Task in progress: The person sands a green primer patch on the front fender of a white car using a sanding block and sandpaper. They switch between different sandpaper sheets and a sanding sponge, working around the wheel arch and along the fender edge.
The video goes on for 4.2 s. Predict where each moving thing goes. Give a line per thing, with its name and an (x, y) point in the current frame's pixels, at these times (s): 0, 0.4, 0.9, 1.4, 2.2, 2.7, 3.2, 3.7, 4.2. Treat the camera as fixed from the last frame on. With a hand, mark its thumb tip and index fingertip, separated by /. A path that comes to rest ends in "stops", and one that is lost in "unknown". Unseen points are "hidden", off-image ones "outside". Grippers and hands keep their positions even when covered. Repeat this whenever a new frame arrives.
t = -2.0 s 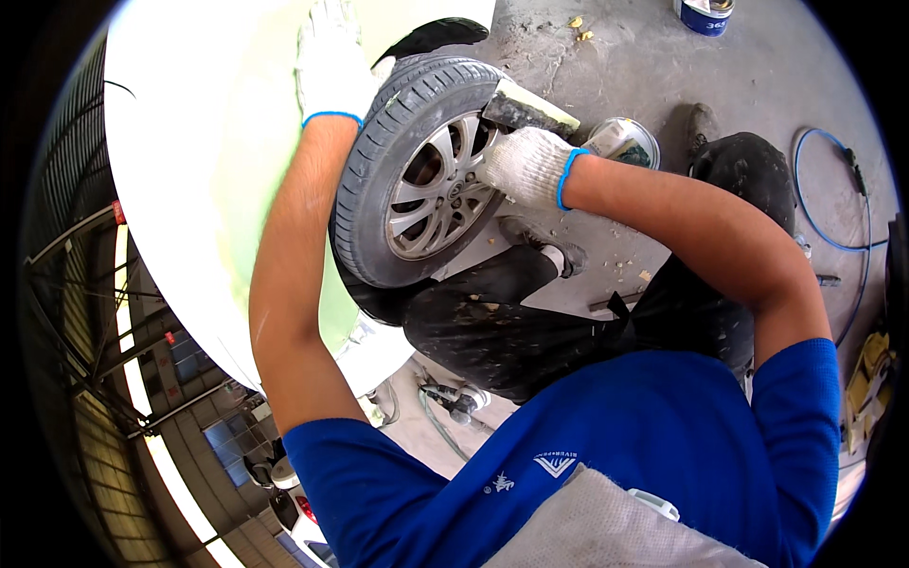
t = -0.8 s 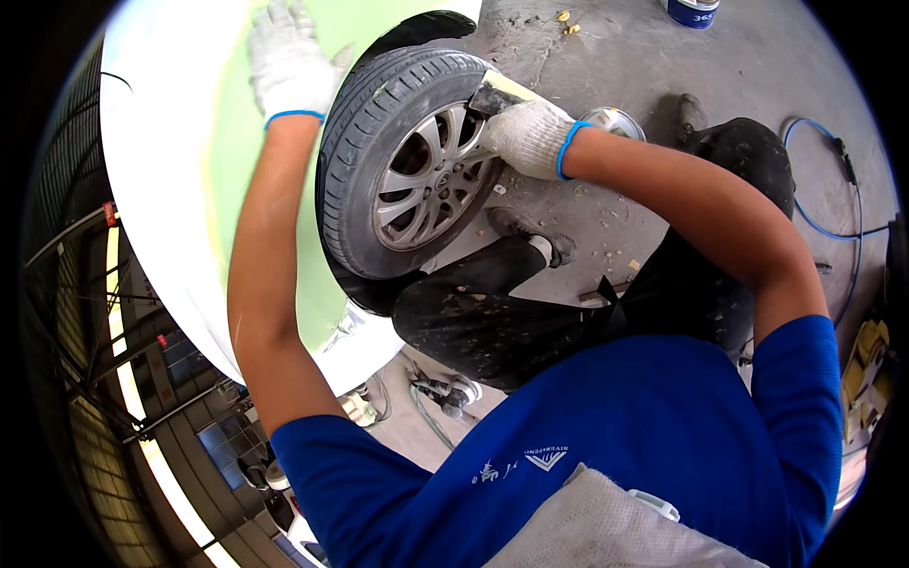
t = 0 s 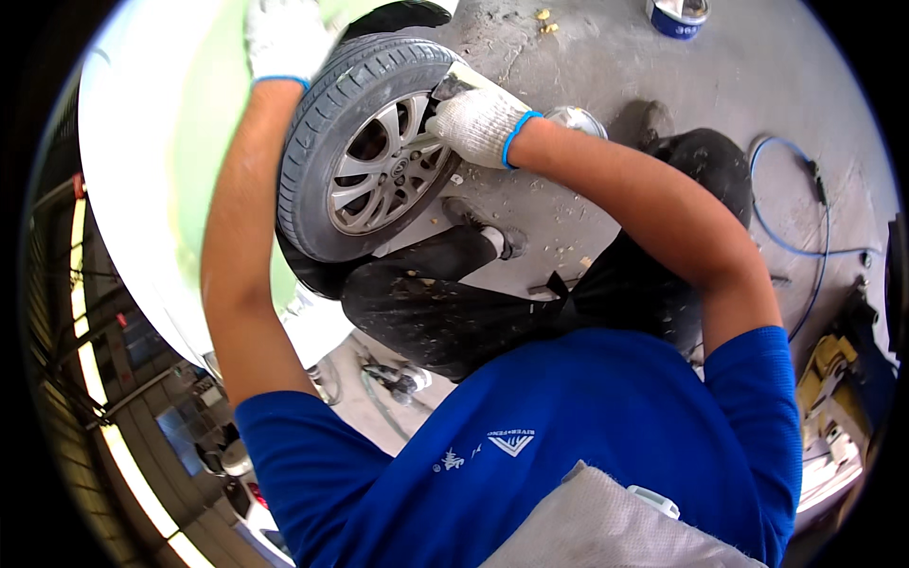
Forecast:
wide flat pale-green filler spreader: (422, 141) (426, 144) (443, 131) (442, 133) (470, 145) (467, 152) (472, 150) (469, 150) (477, 146)
left hand: (356, 19)/outside (404, 50)/(399, 23) (398, 20)/outside (401, 38)/(388, 22) (261, 326)/(192, 297) (276, 320)/(219, 297) (278, 304)/(226, 286) (242, 320)/(189, 301) (238, 310)/(188, 292)
right hand: (457, 133)/(452, 132) (469, 128)/(461, 123) (474, 128)/(471, 125) (468, 129)/(466, 125) (490, 141)/(489, 134) (489, 149)/(463, 154) (494, 143)/(496, 137) (492, 145)/(494, 141) (498, 140)/(499, 135)

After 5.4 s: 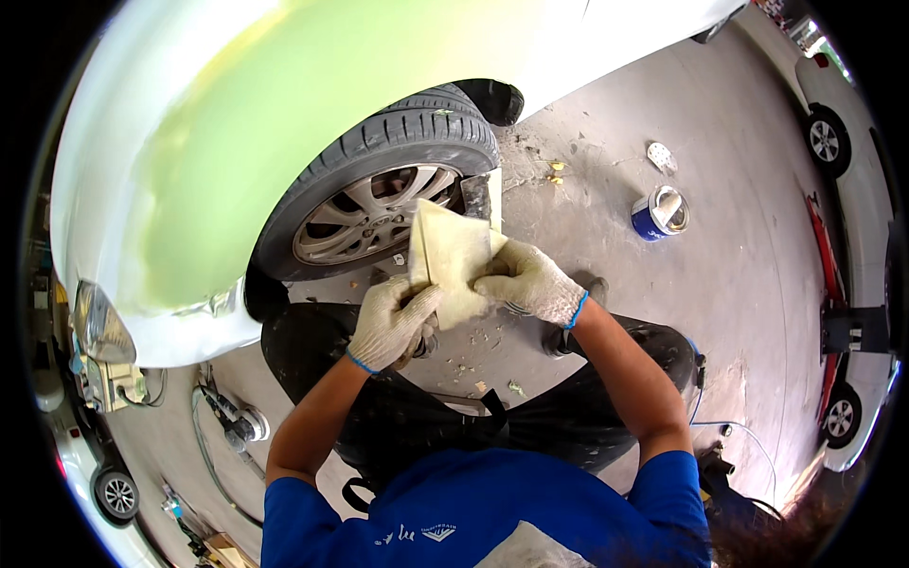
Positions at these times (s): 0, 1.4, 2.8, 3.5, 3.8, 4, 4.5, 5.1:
wide flat pale-green filler spreader: (456, 258) (507, 96) (499, 101) (511, 79) (525, 80) (536, 83) (539, 84) (540, 101)
filler-coated putty knife with dark handle: (422, 270) (474, 288) (480, 294) (494, 305) (495, 310) stops
left hand: (439, 293)/(439, 294) (461, 313)/(460, 307) (465, 317)/(459, 313) (470, 325)/(467, 328) (469, 330)/(466, 329) stops
right hand: (478, 285)/(477, 274) (530, 101)/(524, 96) (512, 110)/(512, 100) (545, 84)/(524, 73) (556, 89)/(537, 78) (561, 92)/(545, 80) (566, 93)/(551, 82) (564, 107)/(553, 101)

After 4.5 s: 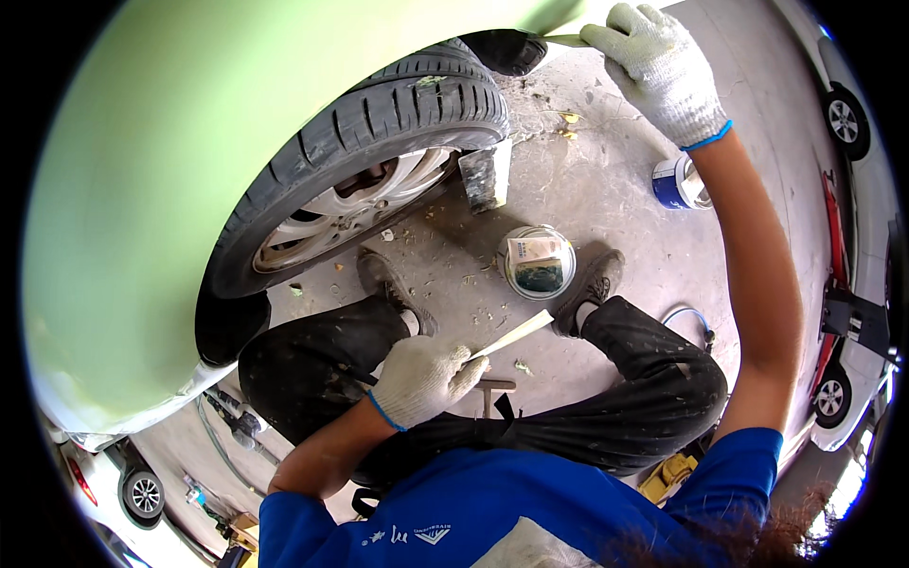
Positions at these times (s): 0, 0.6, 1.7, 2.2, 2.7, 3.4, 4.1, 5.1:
wide flat pale-green filler spreader: (575, 35) (572, 56) (515, 75) (535, 33) (551, 22) (567, 24) (562, 31) (584, 47)
filler-coated putty knife with dark handle: (508, 338) (512, 340) (528, 363) stops
left hand: (477, 364)/(474, 355) (481, 365)/(479, 357) (492, 385)/(476, 380) (495, 391)/(478, 385) stops
right hand: (614, 53)/(595, 35) (605, 68)/(590, 59) (547, 61)/(509, 37) (603, 35)/(553, 18) (607, 25)/(558, 7) (614, 33)/(575, 16) (617, 40)/(574, 19) (609, 52)/(584, 39)

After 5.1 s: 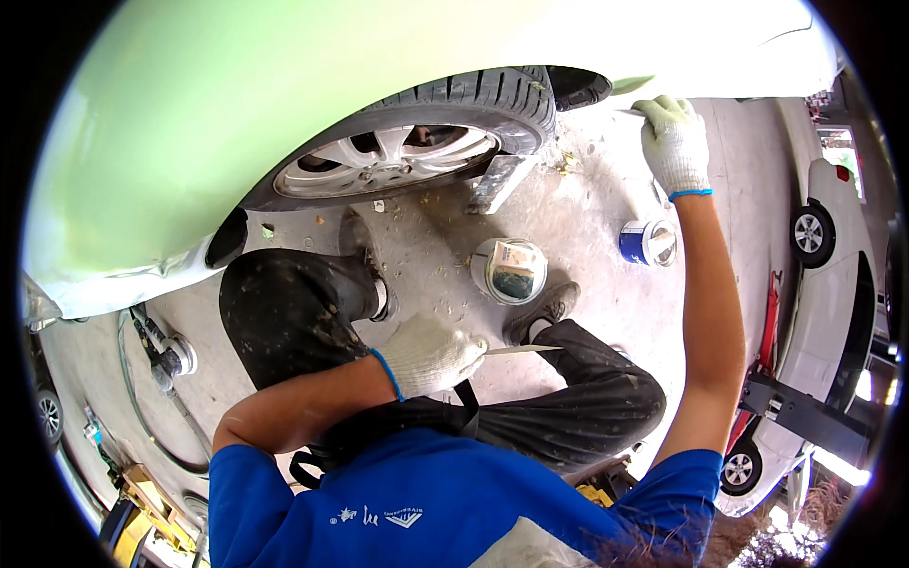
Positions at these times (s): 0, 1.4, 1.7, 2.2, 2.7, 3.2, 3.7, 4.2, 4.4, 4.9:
wide flat pale-green filler spreader: (635, 111) (622, 98) (614, 98) (611, 97) (603, 92) (622, 130) (636, 124) (629, 112) (619, 107) (625, 127)
right hand: (651, 121)/(638, 105) (650, 133)/(632, 105) (648, 136)/(625, 99) (639, 138)/(619, 101) (626, 128)/(607, 86) (626, 150)/(623, 133) (632, 146)/(635, 140) (632, 133)/(632, 123) (618, 130)/(620, 131) (611, 137)/(616, 138)

